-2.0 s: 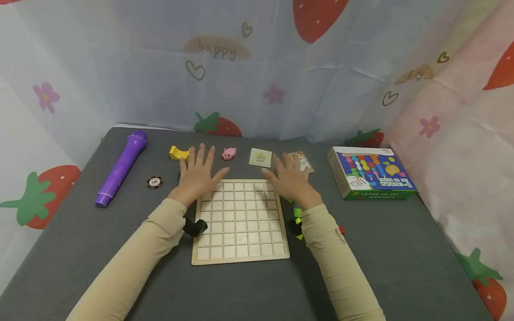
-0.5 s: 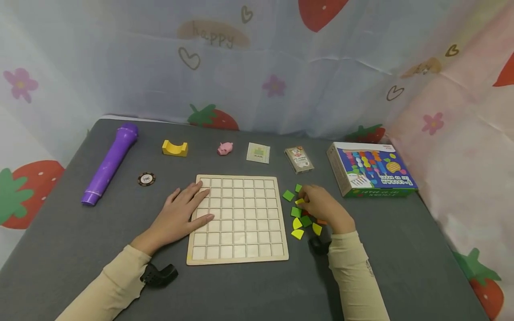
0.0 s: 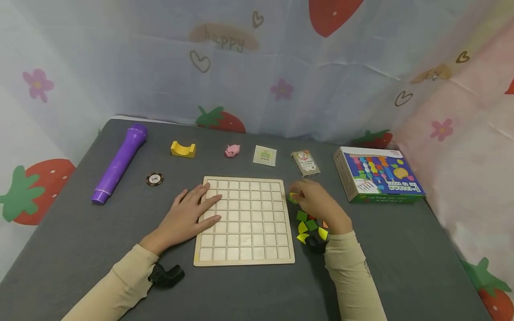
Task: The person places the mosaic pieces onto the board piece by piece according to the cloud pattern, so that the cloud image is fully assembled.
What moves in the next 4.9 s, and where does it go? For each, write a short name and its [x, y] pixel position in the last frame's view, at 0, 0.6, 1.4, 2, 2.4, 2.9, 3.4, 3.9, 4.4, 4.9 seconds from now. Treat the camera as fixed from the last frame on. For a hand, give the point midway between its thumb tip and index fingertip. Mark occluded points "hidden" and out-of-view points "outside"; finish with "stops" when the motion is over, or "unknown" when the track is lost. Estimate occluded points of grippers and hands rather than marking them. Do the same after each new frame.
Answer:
yellow quarter-circle tile: [293, 194] [247, 190] [234, 196] stops
orange square tile: [325, 225] [325, 225] [325, 225] [325, 225] [325, 225] [325, 225] [325, 225] [328, 223] [324, 217] [301, 202]
right hand: [284, 193] [246, 186] [234, 191] [233, 191] [240, 187] [294, 190] [306, 204] [317, 220] [315, 217] [294, 202]

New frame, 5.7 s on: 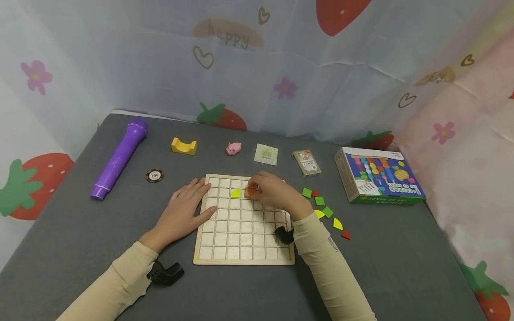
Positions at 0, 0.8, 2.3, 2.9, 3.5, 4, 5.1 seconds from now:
yellow quarter-circle tile: [320, 214] [320, 214] [317, 213] [313, 205] [273, 194] [258, 193] [257, 195]
right hand: [247, 192] [244, 194] [308, 209] [303, 204] [268, 193] [254, 192] [260, 186]

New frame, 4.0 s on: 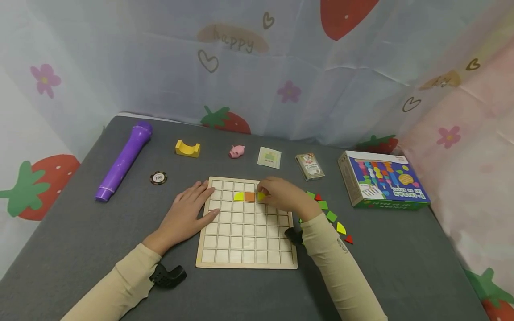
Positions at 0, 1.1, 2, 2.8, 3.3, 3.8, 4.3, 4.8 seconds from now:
yellow quarter-circle tile: [341, 228] [341, 228] [341, 228] [334, 226] [305, 214] [276, 208] [273, 208] [272, 209]
right hand: [257, 194] [263, 189] [330, 217] [323, 222] [296, 211] [271, 208] stops

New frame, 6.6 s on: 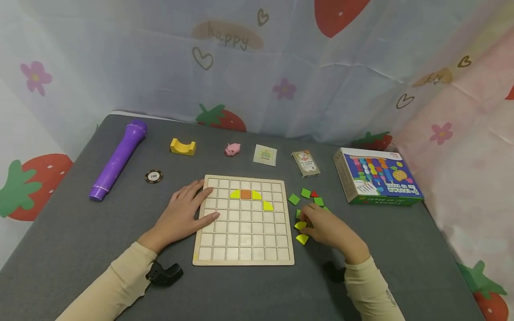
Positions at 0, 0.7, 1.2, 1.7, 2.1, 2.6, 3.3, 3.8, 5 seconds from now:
yellow quarter-circle tile: [300, 226] [294, 217] [277, 217] [273, 216] [271, 216] stops
right hand: [295, 223] [284, 215] [275, 210] [271, 212] [269, 214] [266, 213] [267, 211] [304, 206] [313, 232]

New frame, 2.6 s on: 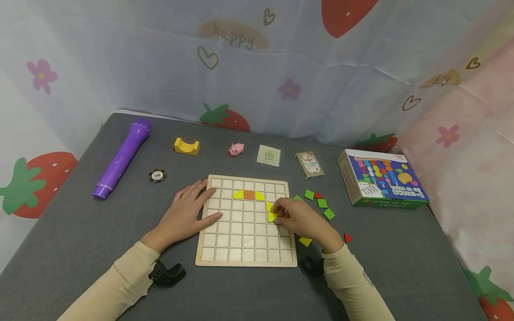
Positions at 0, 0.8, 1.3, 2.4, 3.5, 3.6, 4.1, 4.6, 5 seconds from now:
yellow quarter-circle tile: [325, 236] [325, 236] [325, 236] [324, 239] [265, 197] [255, 197] [227, 202] stops
right hand: [269, 214] [270, 212] [308, 207] [316, 234] [263, 198] [254, 197] [226, 199] stops

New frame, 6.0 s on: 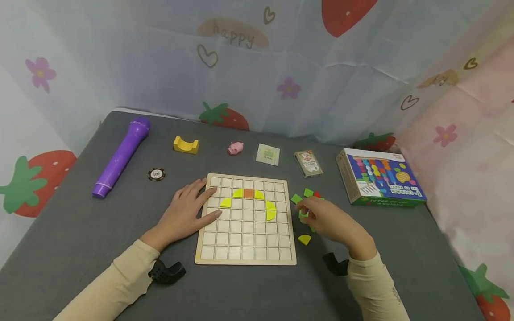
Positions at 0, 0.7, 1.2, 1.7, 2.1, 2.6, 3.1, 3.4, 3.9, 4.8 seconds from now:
yellow quarter-circle tile: [304, 239] [306, 238] [305, 239] [307, 235] [280, 218] [234, 210] [225, 212] stops
right hand: [291, 212] [298, 235] [298, 236] [300, 233] [276, 217] [234, 209] [225, 210] [222, 209] [222, 212] [242, 200]

